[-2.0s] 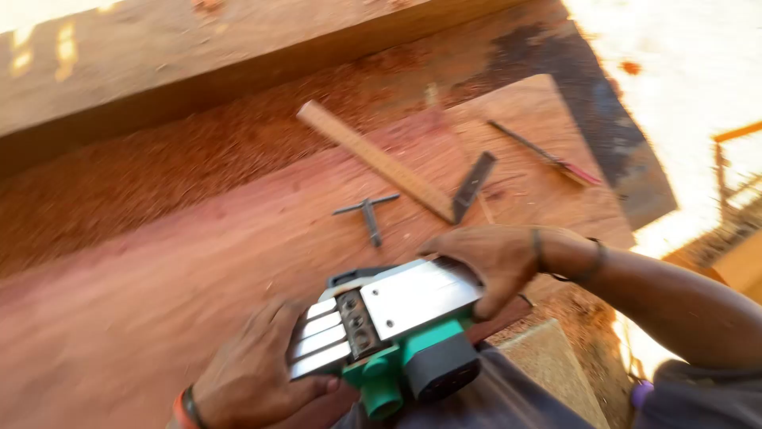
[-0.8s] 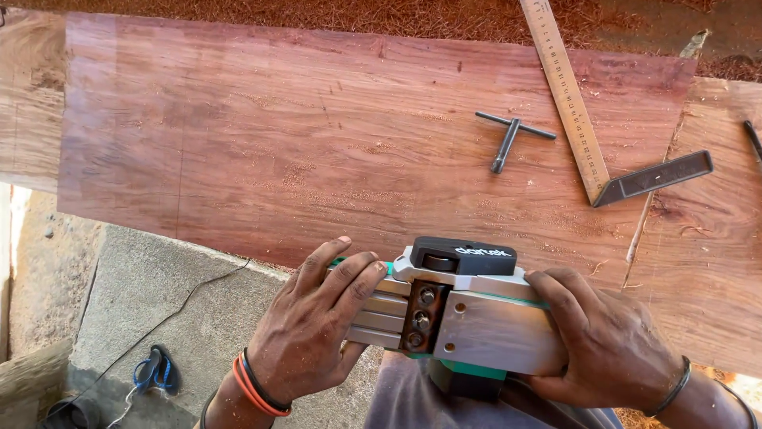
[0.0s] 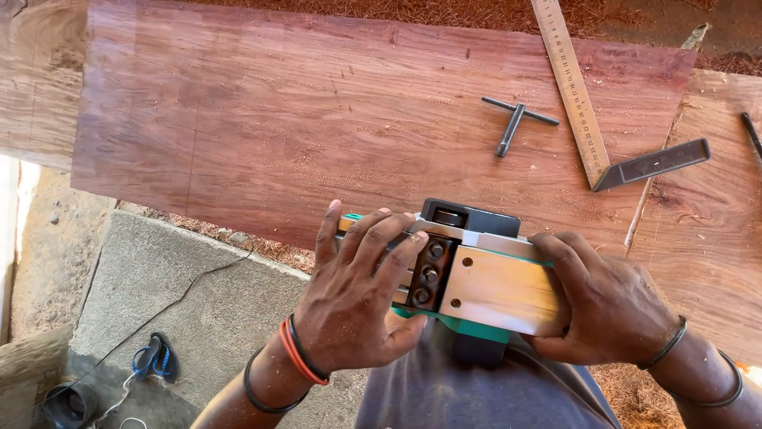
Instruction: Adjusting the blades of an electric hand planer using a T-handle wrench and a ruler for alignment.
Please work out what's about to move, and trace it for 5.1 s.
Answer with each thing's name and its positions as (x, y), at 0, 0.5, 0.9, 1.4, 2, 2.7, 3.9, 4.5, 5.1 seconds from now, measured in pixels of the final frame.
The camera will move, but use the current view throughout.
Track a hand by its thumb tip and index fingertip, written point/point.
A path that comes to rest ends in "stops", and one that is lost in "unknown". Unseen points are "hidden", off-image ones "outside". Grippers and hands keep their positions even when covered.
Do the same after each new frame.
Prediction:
left hand: (422, 322)/(421, 235) (421, 312)/(418, 235) (417, 314)/(414, 237) (416, 308)/(412, 235) (420, 303)/(412, 242) (413, 310)/(405, 256) (411, 310)/(409, 261) stops
right hand: (529, 333)/(535, 233) (530, 333)/(538, 236) (533, 335)/(535, 234) (520, 337)/(533, 234) (527, 339)/(539, 237) (449, 281)/(430, 255) (444, 278)/(424, 247) stops

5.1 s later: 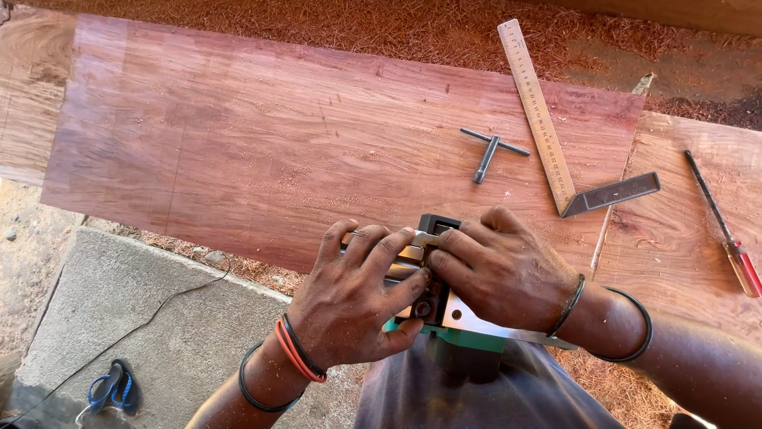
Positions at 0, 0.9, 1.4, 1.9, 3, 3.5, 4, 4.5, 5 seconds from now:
right hand: (450, 286)/(432, 258) (447, 281)/(428, 256) (447, 276)/(450, 264) (447, 280)/(429, 255) (444, 281)/(438, 258) (444, 284)/(429, 258) (447, 278)/(434, 253) (445, 284)/(425, 255) (444, 277)/(433, 250)

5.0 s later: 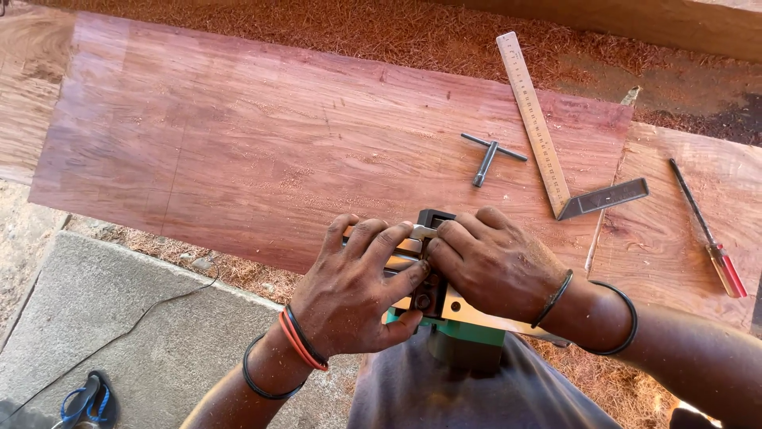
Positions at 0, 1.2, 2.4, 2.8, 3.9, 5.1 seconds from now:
left hand: (419, 313)/(421, 265) (416, 312)/(417, 264) (417, 310)/(422, 256) (418, 309)/(421, 256) (416, 311)/(421, 259) (429, 287)/(431, 276)
right hand: (446, 271)/(435, 246) (446, 272)/(429, 243) (435, 298)/(436, 275) (427, 289)/(447, 277) (507, 343)/(517, 222) (519, 326)/(508, 227)

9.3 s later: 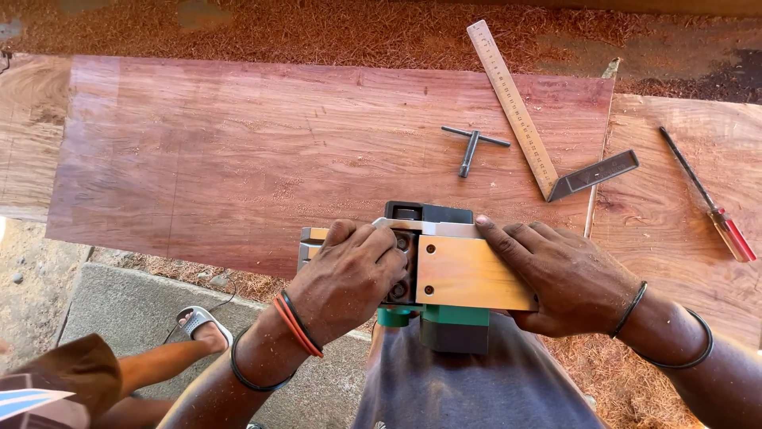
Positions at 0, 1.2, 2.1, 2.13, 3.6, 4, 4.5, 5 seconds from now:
left hand: (395, 275)/(395, 262) (395, 277)/(403, 267) (392, 273)/(394, 267) (392, 273)/(393, 266) (393, 299)/(389, 295) (392, 298)/(388, 296) (393, 304)/(390, 299) (403, 317)/(398, 300)

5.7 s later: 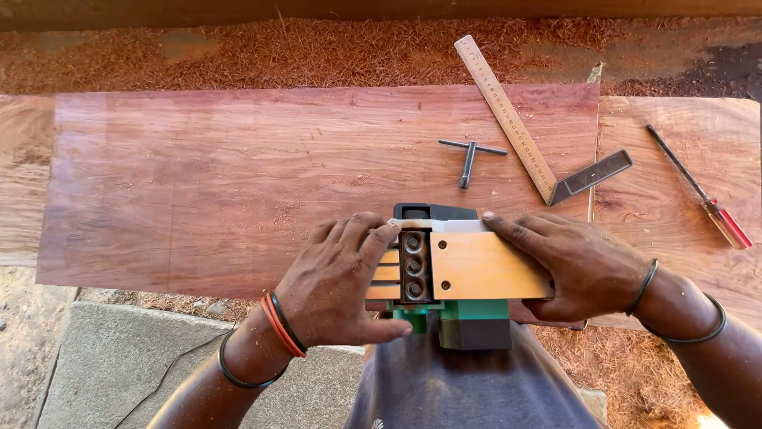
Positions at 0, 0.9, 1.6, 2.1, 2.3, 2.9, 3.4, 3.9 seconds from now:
green electric hand planer: (443, 269) (440, 282) (435, 243) (431, 219) (433, 212) (434, 195) (432, 192) (440, 198)
T-handle wrench: (469, 158) (469, 158) (469, 158) (469, 158) (469, 158) (472, 149) (477, 142) (488, 137)
try square ruler with black handle: (522, 143) (522, 143) (522, 143) (522, 143) (522, 143) (522, 143) (522, 143) (544, 145)
left hand: (404, 330)/(393, 223) (382, 314)/(388, 241) (380, 251)/(403, 235) (369, 247)/(408, 210) (369, 236)/(405, 201) (373, 227)/(397, 189) (375, 223)/(415, 185) (382, 220)/(414, 199)
right hand: (513, 307)/(479, 206) (528, 319)/(503, 235) (510, 279)/(483, 191) (506, 240)/(461, 188) (507, 232)/(466, 187) (462, 150)/(477, 141) (484, 133)/(499, 135) (551, 160)/(577, 155)

